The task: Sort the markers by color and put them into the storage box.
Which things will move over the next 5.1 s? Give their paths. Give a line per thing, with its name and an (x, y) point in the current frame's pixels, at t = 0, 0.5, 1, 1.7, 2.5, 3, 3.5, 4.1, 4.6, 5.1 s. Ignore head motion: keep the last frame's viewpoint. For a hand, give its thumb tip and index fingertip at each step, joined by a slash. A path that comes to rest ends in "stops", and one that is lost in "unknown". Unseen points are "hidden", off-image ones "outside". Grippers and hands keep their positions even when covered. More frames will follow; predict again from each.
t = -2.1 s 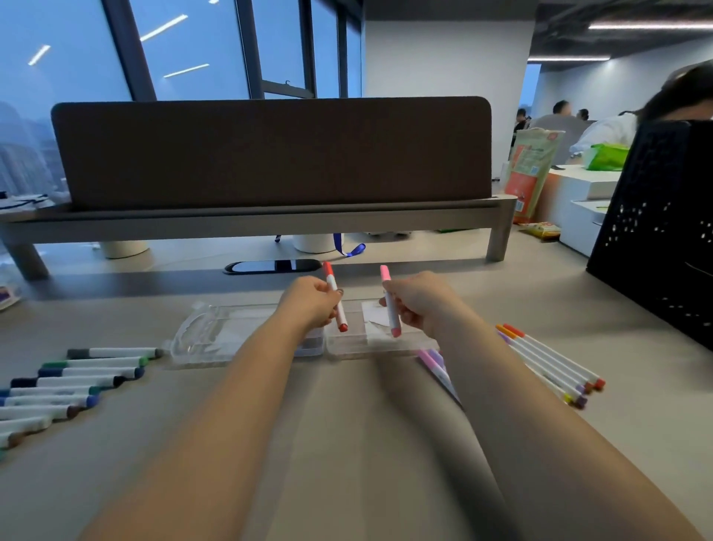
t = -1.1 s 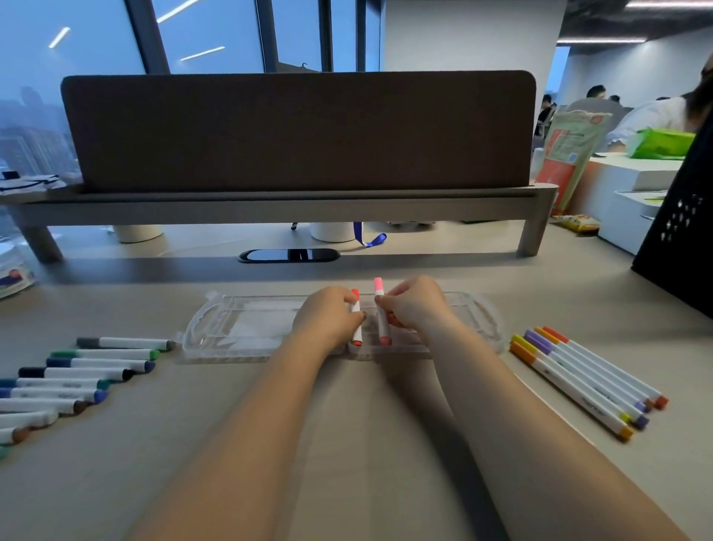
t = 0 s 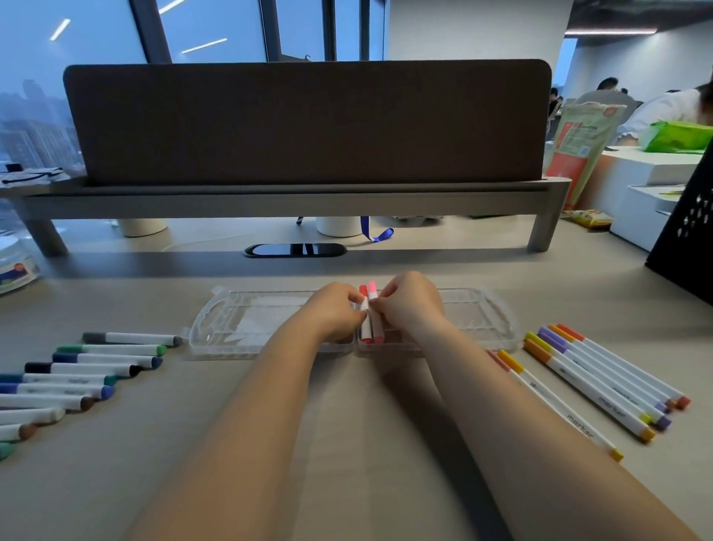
bright pink-capped marker: (375, 312) (376, 313) (387, 321) stops
light pink-capped marker: (495, 391) (495, 391) (495, 391) (496, 399) (489, 406) (482, 391) (475, 376) (381, 294) (386, 316) (387, 315)
dusty rose-capped marker: (498, 361) (498, 361) (498, 361) (498, 361) (498, 361) (498, 361) (515, 388) (419, 297) (394, 314) (396, 314)
light orange-capped marker: (588, 390) (588, 390) (588, 390) (588, 390) (627, 411) (697, 437) outside stops
left hand: (364, 308)/(363, 293) (363, 306)/(364, 295) (462, 349)/(447, 366) (496, 378)/(487, 390) (502, 369)/(478, 385) (493, 354)/(474, 385) (479, 346)/(469, 374) (379, 275)/(376, 295) (386, 298)/(381, 301) (392, 306)/(380, 319)
right hand: (374, 297)/(380, 306) (387, 303)/(382, 303) (530, 316)/(525, 319) (557, 376)/(575, 378) (552, 376)/(568, 381) (540, 362)/(550, 361) (525, 378)/(548, 389) (419, 281)/(425, 298) (389, 297)/(404, 304) (397, 302)/(397, 303)

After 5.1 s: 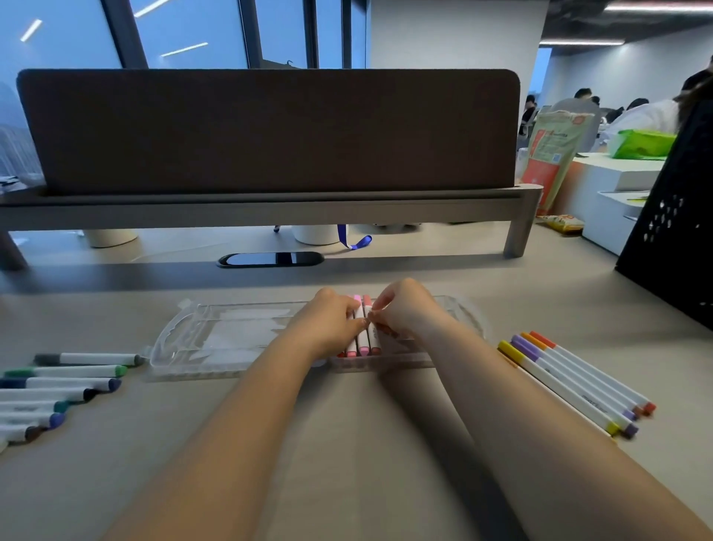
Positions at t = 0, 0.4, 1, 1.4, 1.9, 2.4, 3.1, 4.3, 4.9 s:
purple-capped marker: (574, 386) (574, 386) (574, 386) (574, 386) (574, 386) (586, 393) (546, 373) (389, 318) (385, 323)
lavender-capped marker: (582, 380) (582, 380) (582, 380) hidden hidden hidden (520, 346) (412, 296) (415, 297)
pale periwinkle-capped marker: (471, 396) (471, 396) (471, 396) (478, 406) (462, 400) (463, 388) (466, 342) (367, 311) (360, 296)
left hand: (366, 317)/(354, 331) (359, 320)/(346, 335) (359, 315)/(358, 325) (476, 366)/(460, 381) (488, 389)/(469, 405) (486, 373)/(478, 409) (490, 335)/(492, 344) (395, 310)/(375, 311) (388, 316)/(369, 281)
right hand: (372, 312)/(372, 314) (368, 319)/(373, 320) (387, 305)/(391, 300) (542, 345)/(544, 350) (559, 367)/(564, 361) (550, 370)/(570, 380) (495, 334)/(502, 363) (395, 296)/(405, 309) (398, 296)/(410, 312)

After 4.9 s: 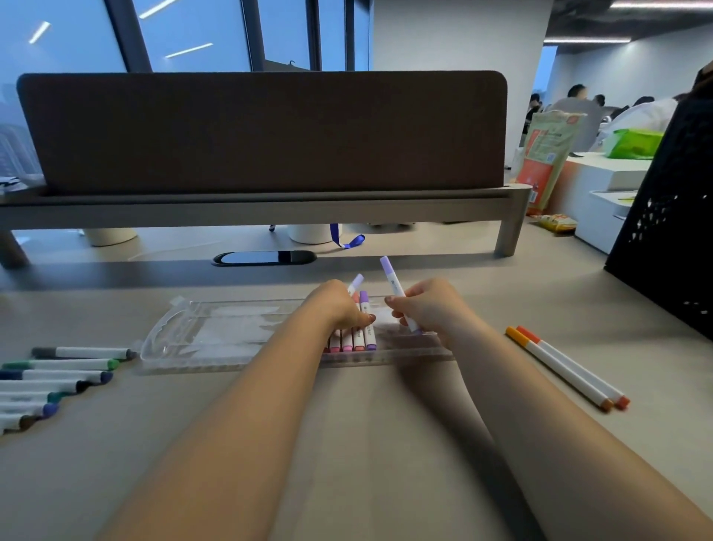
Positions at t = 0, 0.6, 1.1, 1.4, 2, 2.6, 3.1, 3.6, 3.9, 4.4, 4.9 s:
lavender-capped marker: (399, 294) (388, 305) (378, 319) stops
pale periwinkle-capped marker: (349, 293) (345, 277) (344, 302) (355, 301) (394, 303) (388, 319) (402, 329) stops
light orange-capped marker: (528, 403) (528, 403) (528, 403) (528, 403) (528, 403) (528, 403) (528, 403) (528, 403) (528, 403) (513, 414) (497, 414)
golden yellow-capped marker: (514, 410) (514, 410) (514, 410) (514, 410) (514, 410) (514, 410) (514, 410) (514, 410) (514, 410) (499, 420) (478, 414)
red-orange-capped marker: (573, 366) (573, 366) (573, 366) (573, 366) (573, 366) (573, 366) (574, 365) (575, 364) (579, 371) (545, 390) (547, 381)
left hand: (373, 313)/(356, 279) (348, 270)/(359, 284) (346, 272)/(352, 283) (350, 273)/(357, 286) (369, 298)/(366, 290) (370, 308)/(374, 288) (389, 310)/(387, 308) (451, 359)/(447, 361) (455, 360)/(450, 360) (486, 380)/(473, 381) (499, 392)/(466, 371)
right hand: (383, 294)/(395, 309) (380, 297)/(382, 315) (381, 311)/(385, 312) (378, 307)/(384, 313) (389, 306)/(397, 320) (401, 315)/(396, 310) (478, 291)/(476, 304) (553, 356)/(564, 362) (550, 356)/(558, 369) (508, 370)/(534, 392) (515, 366)/(527, 382)

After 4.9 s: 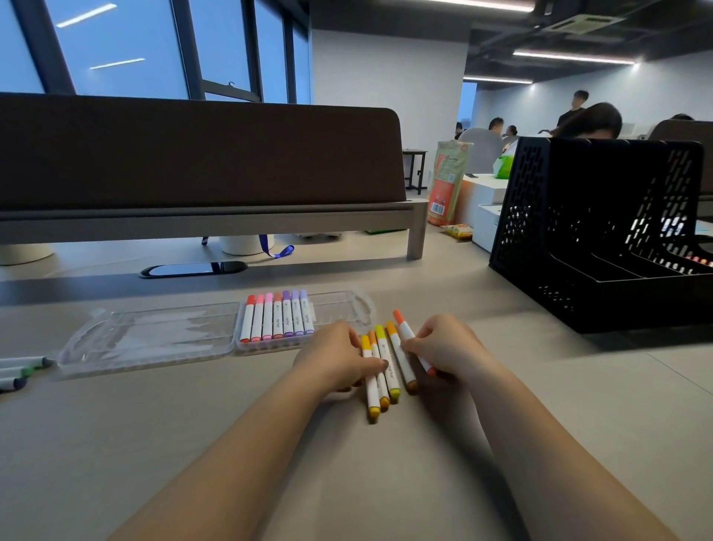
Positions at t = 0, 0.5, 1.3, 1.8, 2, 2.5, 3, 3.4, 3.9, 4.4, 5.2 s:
light orange-capped marker: (379, 371) (375, 370) (328, 318) (310, 299) (313, 300) (311, 311) stops
amber orange-capped marker: (401, 357) (396, 357) (376, 317) (320, 289) (319, 291) (315, 298) (315, 309) stops
golden yellow-capped marker: (370, 377) (369, 397) (343, 393) (343, 393) (343, 393) (343, 393) (343, 393) (342, 391) (338, 386) (318, 301) (332, 307)
lemon yellow-capped marker: (388, 364) (388, 364) (388, 364) (388, 364) (388, 364) (388, 364) (388, 364) (388, 364) (389, 361) (362, 296) (350, 286)
red-orange-capped marker: (413, 342) (403, 361) stops
left hand: (387, 359)/(364, 347) (386, 352)/(363, 349) (337, 305)/(328, 324) (315, 296)/(303, 303) (321, 300)/(306, 311) (314, 302)/(311, 317) (317, 311)/(310, 311) (363, 368)/(334, 375) (347, 375)/(331, 388) (330, 299)/(326, 305) (342, 299)/(328, 287)
right hand: (403, 339)/(413, 351) (395, 344)/(401, 346) (376, 307)/(390, 325) (321, 288)/(331, 301) (318, 294)/(332, 305) (326, 305)/(324, 302) (340, 305)/(331, 304) (375, 338)/(391, 343) (377, 347)/(397, 353) (359, 291)/(364, 305) (350, 282)/(352, 292)

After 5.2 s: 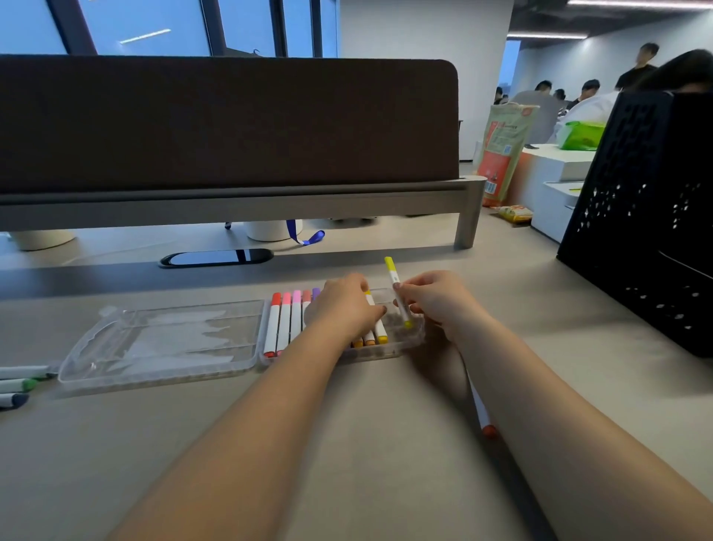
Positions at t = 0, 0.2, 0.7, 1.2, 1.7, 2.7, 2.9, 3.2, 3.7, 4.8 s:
lemon yellow-capped marker: (399, 292) (394, 297) (384, 312) stops
red-orange-capped marker: (478, 399) (478, 399) (478, 399) (478, 399) (491, 406) (381, 312) (384, 314) (385, 312) (384, 312) hidden
left hand: (384, 302)/(366, 285) (381, 300)/(368, 308) (368, 302)/(367, 294) (371, 305)/(376, 300) (412, 348)/(406, 332) (318, 342)/(323, 341) (319, 342)/(323, 342) (318, 343)/(322, 342) (319, 342)/(323, 340) outside
right hand: (394, 282)/(397, 295) (387, 287)/(393, 299) (376, 296)/(385, 299) (392, 308)/(380, 310) (448, 368)/(479, 372) (391, 295)/(396, 292) (394, 295)/(396, 293) (395, 298)/(395, 299) (375, 314)/(391, 310) outside

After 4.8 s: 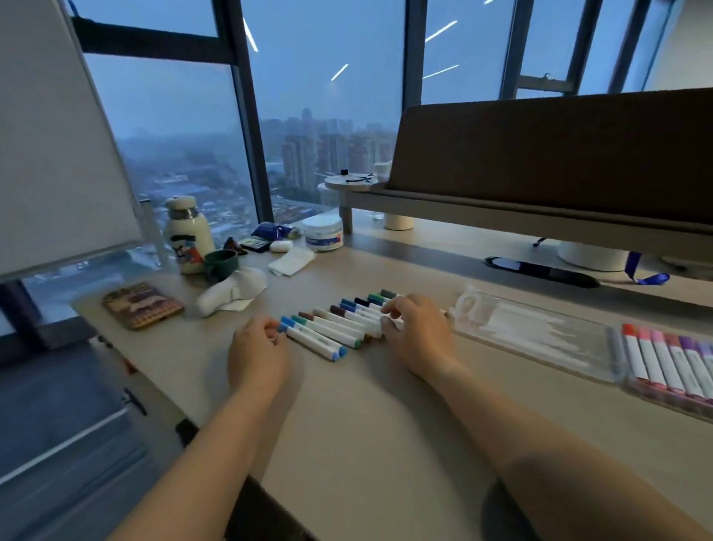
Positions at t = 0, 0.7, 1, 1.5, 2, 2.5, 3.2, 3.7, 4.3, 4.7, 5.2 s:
black-capped marker: (377, 309) (379, 312) (384, 312) (396, 313) (446, 282) (445, 287) (468, 289) (464, 297) (484, 322) (496, 314) (478, 323)
dark brown-capped marker: (356, 320) (356, 320) (370, 317) (373, 319) (377, 329) (366, 336) (356, 333) (370, 319) (402, 313) stops
dark gray-capped marker: (389, 294) (398, 299) (393, 295) (405, 291) (419, 300) stops
green-capped marker: (378, 300) (388, 305) (388, 300) (397, 279) stops
navy-capped marker: hidden (378, 307) (383, 299) (393, 274) (397, 290) stops
teal-capped marker: (365, 311) (365, 311) (381, 313) (387, 314) (384, 307) (384, 307) (384, 307) (384, 307) hidden hidden hidden
royal blue-capped marker: (363, 315) (363, 315) (379, 316) (379, 306) (366, 293) stops
light gray-capped marker: (348, 323) (348, 323) (358, 318) (363, 320) (368, 332) (356, 336) (345, 334) (345, 334) hidden hidden hidden
tan brown-capped marker: (342, 323) (342, 323) (349, 321) (356, 326) (360, 334) (344, 330) (323, 287) stops
sea green-capped marker: (330, 331) (332, 329) (343, 325) (349, 328) (328, 311) stops
sky blue-capped marker: (314, 336) (325, 332) (334, 326) (341, 331) (320, 313) stops
light blue-capped marker: (309, 342) (319, 337) (325, 324) (334, 313) (324, 298) (309, 273) stops
left hand: (274, 332)/(276, 323) (326, 318)/(290, 324) (336, 308)/(303, 312) (354, 277)/(338, 273) (372, 298)/(367, 300) (370, 301)/(360, 305) (359, 308)/(345, 308) (384, 297)/(367, 305) (411, 291)/(400, 302) stops
right hand: (384, 315)/(383, 306) (407, 300)/(404, 292) (399, 303)/(398, 301) (401, 300)/(412, 306) (447, 286)/(451, 295) (445, 288)/(448, 295) (466, 292)/(468, 300) (461, 297)/(465, 305) (481, 314)/(480, 323) (496, 304)/(491, 319) (482, 316)/(478, 331)

